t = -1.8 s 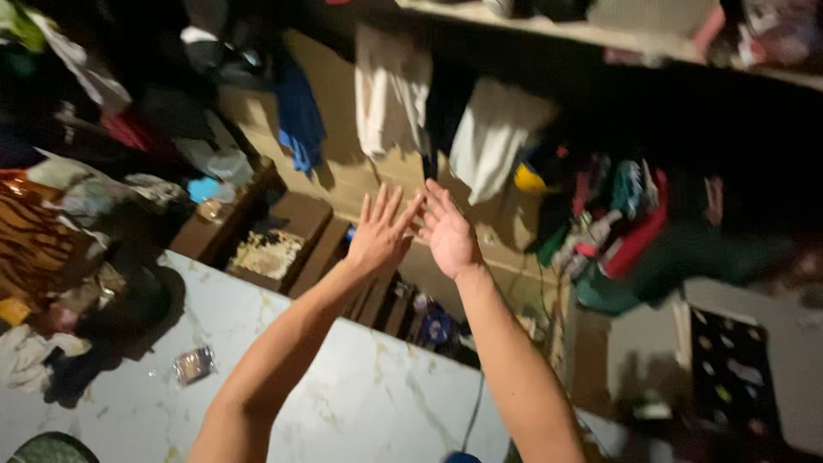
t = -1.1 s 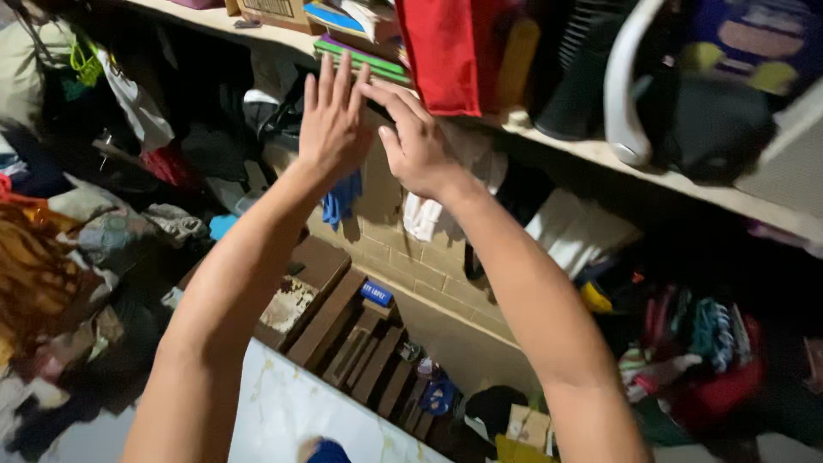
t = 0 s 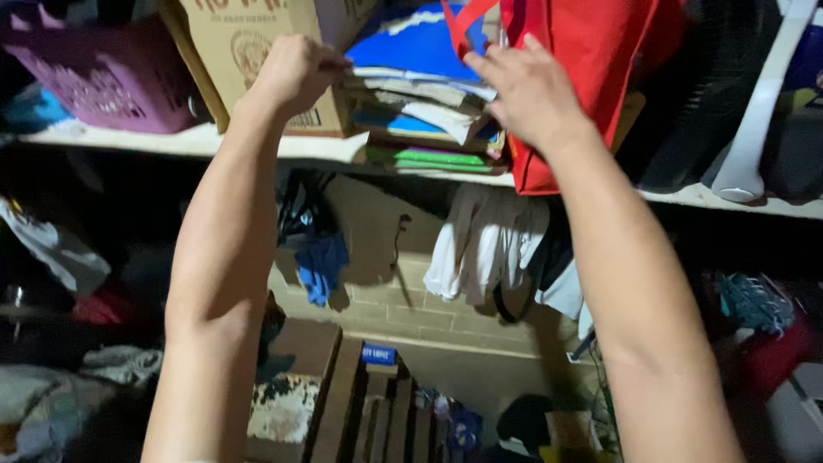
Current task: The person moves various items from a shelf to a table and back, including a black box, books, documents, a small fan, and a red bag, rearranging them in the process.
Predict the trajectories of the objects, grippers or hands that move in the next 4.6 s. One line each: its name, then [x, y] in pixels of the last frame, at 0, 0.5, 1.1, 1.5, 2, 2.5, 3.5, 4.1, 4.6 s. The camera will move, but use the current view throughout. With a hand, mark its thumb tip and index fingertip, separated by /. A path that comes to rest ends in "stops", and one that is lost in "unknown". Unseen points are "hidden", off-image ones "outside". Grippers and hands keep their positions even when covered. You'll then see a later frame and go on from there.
stack of documents with blue folder: [414, 49] [406, 80] [405, 112] [412, 158] [440, 235] [617, 332] outside [806, 452] outside
stack of textbooks with TLE cover: [418, 94] hidden hidden hidden [543, 143] hidden hidden hidden hidden
left hand: [340, 67]/[347, 56] [258, 102]/[295, 93] [324, 148]/[322, 121] [361, 209]/[362, 179] [432, 290]/[427, 270] [633, 458]/[630, 431] outside outside outside
right hand: [489, 108]/[475, 53] [489, 147]/[464, 123] [494, 104]/[468, 107] [455, 199]/[470, 157] [530, 299]/[537, 252] [764, 442]/[777, 399] outside outside outside

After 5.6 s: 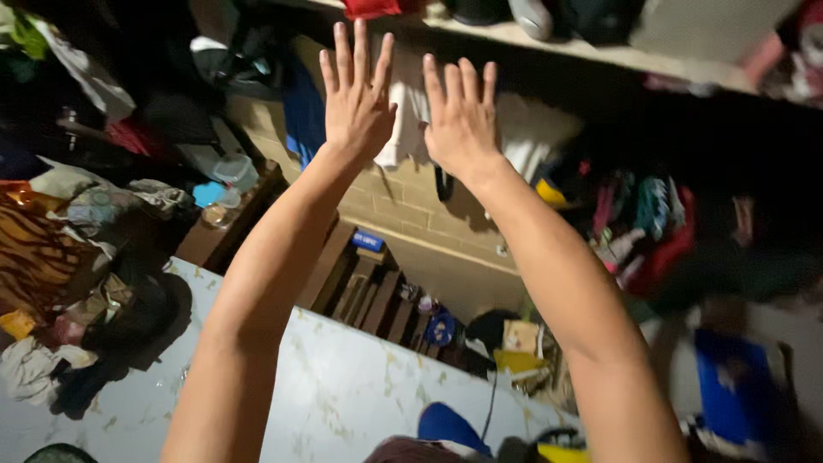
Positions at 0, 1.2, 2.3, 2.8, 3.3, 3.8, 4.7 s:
left hand: [386, 95]/[389, 30] outside outside outside outside outside outside
right hand: [425, 127]/[435, 59] outside outside outside outside outside outside

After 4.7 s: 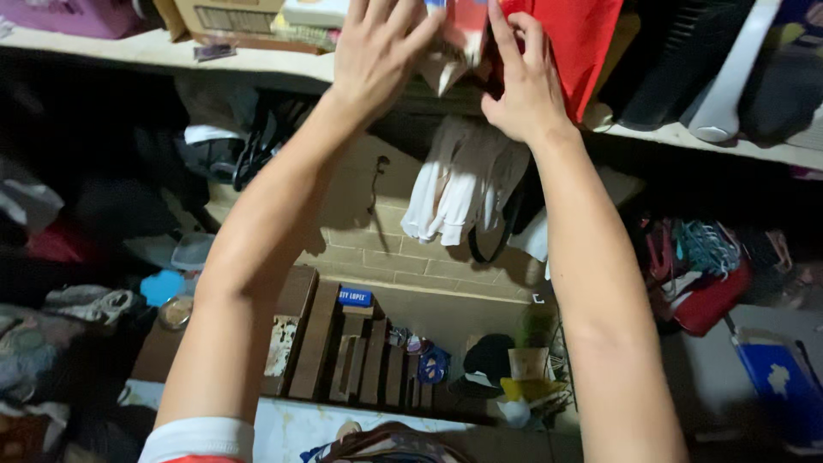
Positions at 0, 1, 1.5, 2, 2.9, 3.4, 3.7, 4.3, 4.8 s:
stack of textbooks with TLE cover: [418, 19] [384, 66] [293, 55] [308, 88] [609, 356] outside outside outside outside
left hand: [411, 47]/[436, 5] [381, 144]/[383, 133] [298, 148]/[307, 122] [272, 125]/[288, 120] [505, 334]/[504, 315] outside/[674, 460] outside outside outside
right hand: [489, 94]/[498, 2] [456, 97]/[488, 79] [371, 124]/[366, 110] [388, 139]/[386, 125] [585, 375]/[623, 323] outside outside outside outside

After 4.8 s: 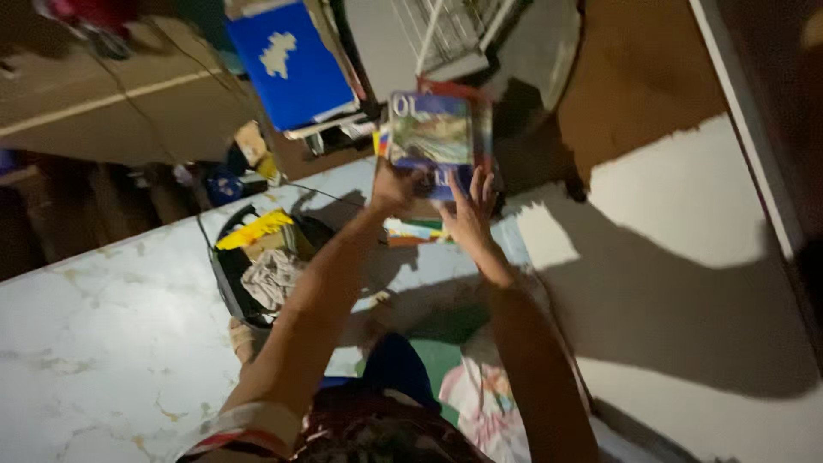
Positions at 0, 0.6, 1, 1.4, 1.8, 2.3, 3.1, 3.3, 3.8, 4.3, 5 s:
left hand: [427, 170]/[414, 160] [365, 212]/[345, 158] [86, 219]/[73, 169] outside outside unknown
right hand: [435, 208]/[452, 174] [356, 158]/[343, 145] [16, 103]/outside outside outside unknown

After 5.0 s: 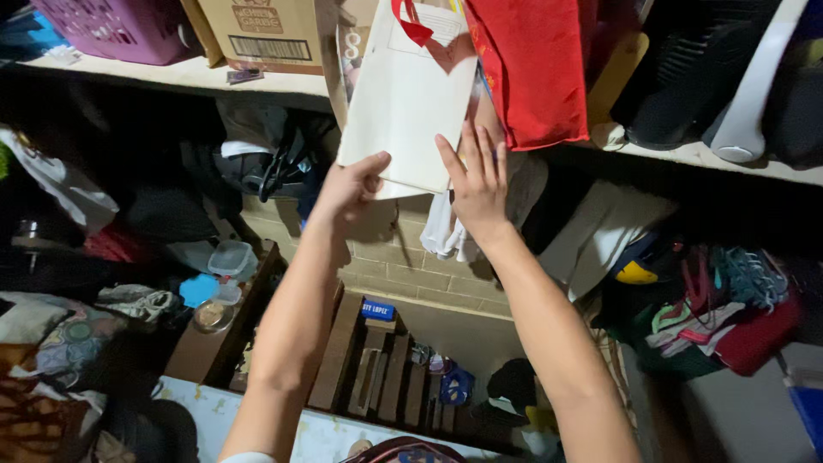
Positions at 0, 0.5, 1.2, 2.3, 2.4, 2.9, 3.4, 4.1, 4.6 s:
bundle of folders with white booklet: [405, 103] [386, 134] [364, 152] [512, 332] [566, 369] outside outside outside outside
left hand: [384, 156]/[382, 159] [368, 206]/[364, 199] [347, 225]/[342, 212] [417, 347]/[432, 332] [463, 363]/[465, 347] [636, 431]/[647, 428] outside outside outside
right hand: [454, 165]/[435, 137] [426, 213]/[414, 201] [395, 223]/[393, 209] [508, 377]/[510, 348] [538, 408]/[540, 382] outside outside outside outside

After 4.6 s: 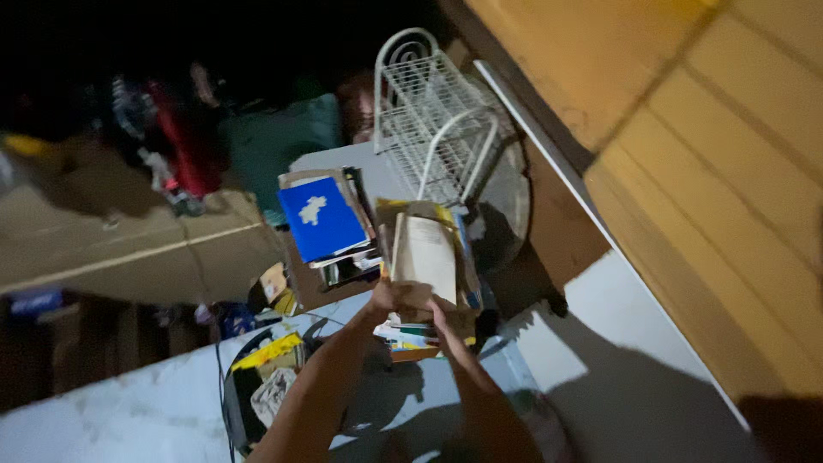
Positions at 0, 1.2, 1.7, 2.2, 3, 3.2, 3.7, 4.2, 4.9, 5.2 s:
bundle of folders with white booklet: [427, 257] [379, 261] hidden hidden hidden hidden hidden hidden hidden hidden
left hand: [416, 297]/[416, 296] [12, 325]/outside outside outside outside outside outside outside outside outside
right hand: [429, 299]/[420, 301] [31, 305]/[9, 240] outside outside outside outside outside outside outside outside

